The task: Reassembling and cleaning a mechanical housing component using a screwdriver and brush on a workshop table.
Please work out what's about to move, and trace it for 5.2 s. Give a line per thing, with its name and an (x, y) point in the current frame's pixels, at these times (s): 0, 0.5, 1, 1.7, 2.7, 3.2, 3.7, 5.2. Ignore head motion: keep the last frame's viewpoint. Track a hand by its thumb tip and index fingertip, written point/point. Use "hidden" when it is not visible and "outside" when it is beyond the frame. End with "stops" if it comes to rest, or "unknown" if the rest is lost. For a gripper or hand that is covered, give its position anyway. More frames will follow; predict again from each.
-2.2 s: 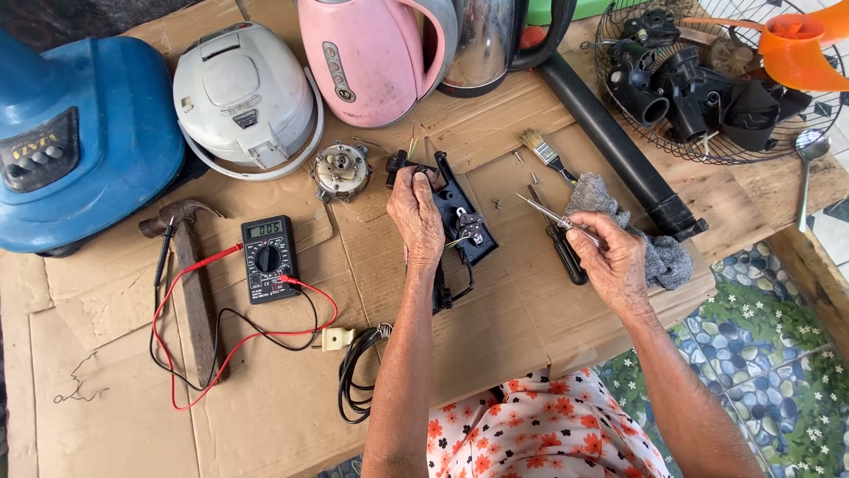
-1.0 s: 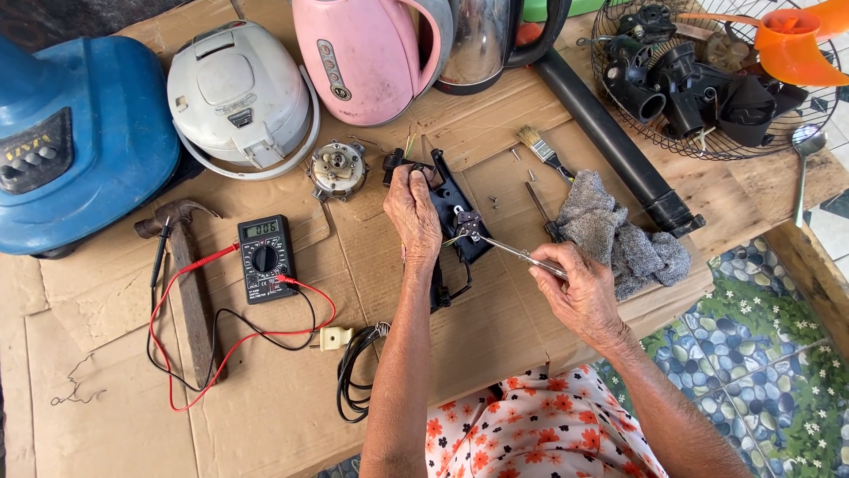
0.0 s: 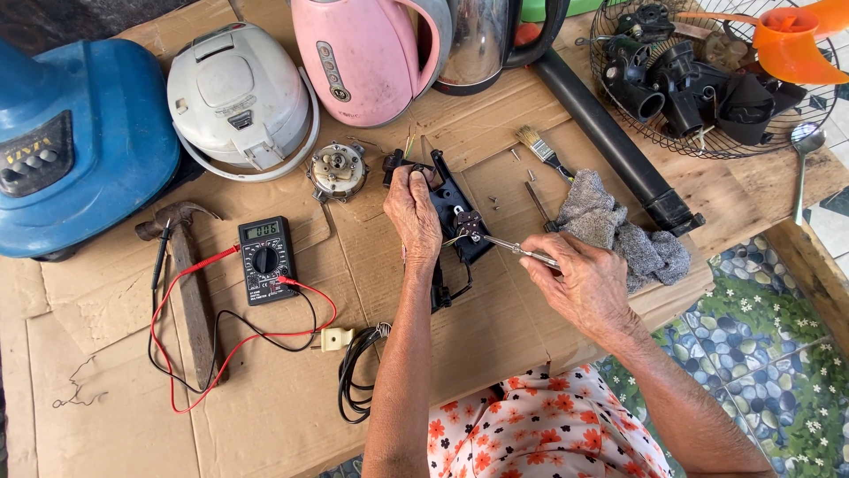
left hand: (412, 174)/(426, 174) (412, 173)/(425, 172) (413, 174)/(426, 173) (411, 173)/(424, 172) (412, 170)/(426, 174) (418, 178)/(427, 177) (436, 175)/(427, 177) (438, 173)/(428, 179)
right hand: (528, 256)/(527, 245) (522, 257)/(528, 245) (529, 261)/(532, 250) (514, 257)/(518, 250) (531, 284)/(538, 283) (538, 266)/(546, 265) (538, 252)/(546, 263) (536, 264)/(547, 272)

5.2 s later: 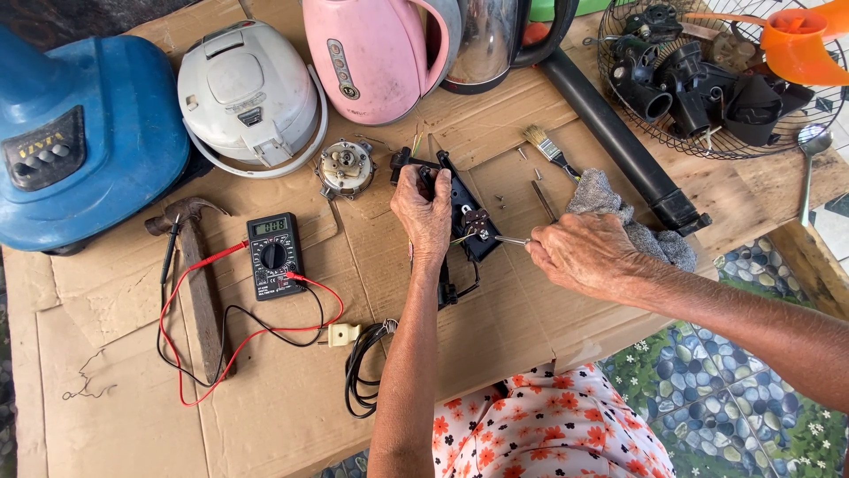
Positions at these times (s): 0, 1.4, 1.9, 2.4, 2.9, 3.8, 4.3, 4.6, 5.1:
silver metal screwdriver: (527, 242) (511, 234) (513, 238) (515, 240) (514, 240) (492, 240) (504, 237) stops
left hand: (445, 171)/(435, 177) (435, 175)/(434, 173) stops
right hand: (541, 262)/(552, 270) (530, 242)/(541, 245) (524, 259)/(542, 256) (541, 259)/(551, 258) (529, 253)/(543, 261) (525, 255)/(531, 255) (528, 253)/(537, 266) (530, 252)/(537, 264) (531, 250)/(538, 247)

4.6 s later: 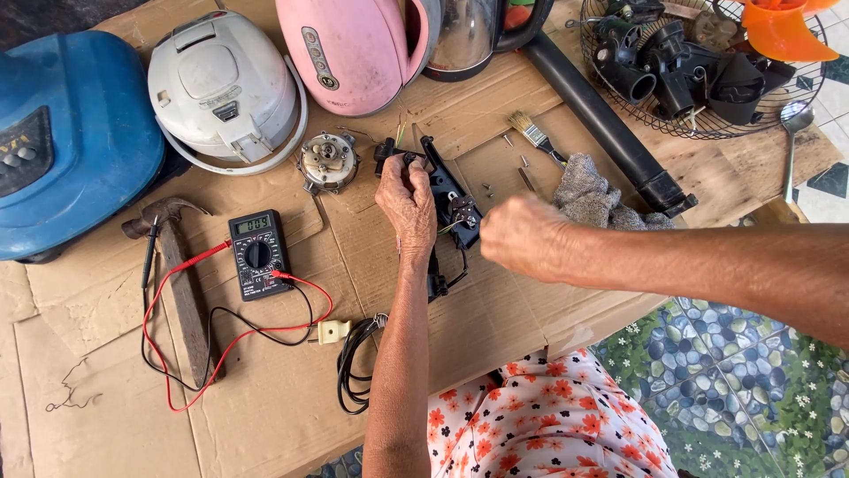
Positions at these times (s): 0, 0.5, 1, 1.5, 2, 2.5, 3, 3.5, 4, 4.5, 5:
silver metal screwdriver: (492, 226) (492, 226) (492, 226) (492, 226) hidden hidden hidden hidden (521, 217) (510, 213) (509, 216)
right hand: (518, 240)/(526, 251) (520, 237)/(526, 234) (503, 233)/(505, 227) (529, 234)/(533, 245) (495, 234)/(501, 229) (508, 219)/(506, 217) (517, 221)/(514, 216) (517, 226)/(520, 225) (542, 223)/(559, 227) (527, 216)/(535, 209) (523, 220)/(534, 212)

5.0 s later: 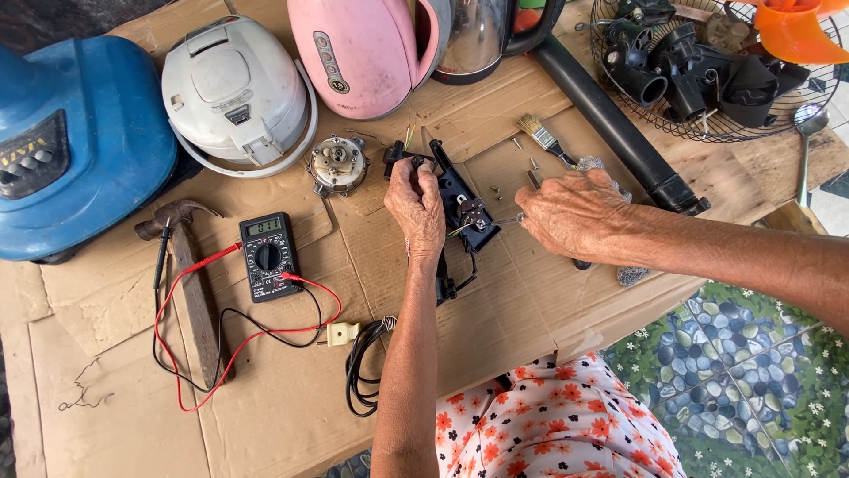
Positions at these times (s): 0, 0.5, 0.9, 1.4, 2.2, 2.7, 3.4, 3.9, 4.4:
silver metal screwdriver: (519, 219) (496, 221) hidden hidden hidden (525, 221) (528, 226) (530, 229) (528, 221)
right hand: (532, 223)/(544, 215) (521, 222)/(529, 220) (507, 228)/(505, 224) (508, 220)/(516, 224) (511, 233)/(512, 226) (542, 233)/(549, 228) (542, 240)/(565, 244) (548, 238)/(565, 240) (545, 229)/(555, 227)

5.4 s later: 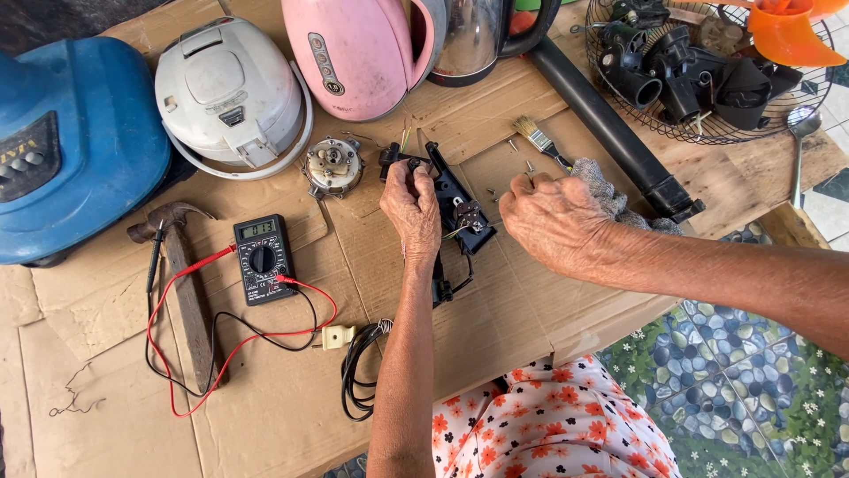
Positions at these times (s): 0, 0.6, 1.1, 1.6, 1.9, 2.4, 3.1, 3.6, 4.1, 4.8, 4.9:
silver metal screwdriver: (501, 223) (509, 218) (483, 232) (483, 237) (478, 245) (535, 197) (512, 174) (533, 247) (522, 241) stops
right hand: (522, 220)/(527, 221) (540, 217)/(536, 207) (476, 232)/(489, 227) (479, 227)/(491, 225) (476, 233)/(487, 227) (531, 205)/(536, 202) (511, 189)/(516, 181) (544, 263)/(538, 259) (529, 247)/(530, 236) stops

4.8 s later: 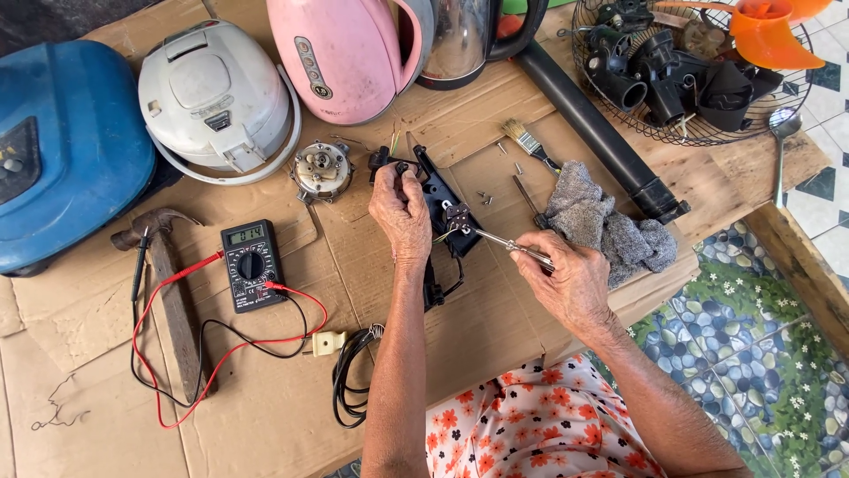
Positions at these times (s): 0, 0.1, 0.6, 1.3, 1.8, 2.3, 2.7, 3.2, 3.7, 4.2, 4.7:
silver metal screwdriver: (512, 246) (511, 246) (500, 237) (492, 228) (500, 222) (496, 221) (492, 220) (499, 218) (499, 218) (500, 218) (487, 221)
right hand: (518, 248)/(520, 242) (518, 249)/(519, 244) (515, 246)/(510, 239) (515, 238)/(522, 247) (514, 228)/(527, 234) (502, 247)/(501, 241) (506, 222)/(521, 220) (515, 217)/(533, 226) (513, 216)/(530, 221) (512, 217)/(527, 218) (524, 230)/(517, 223)

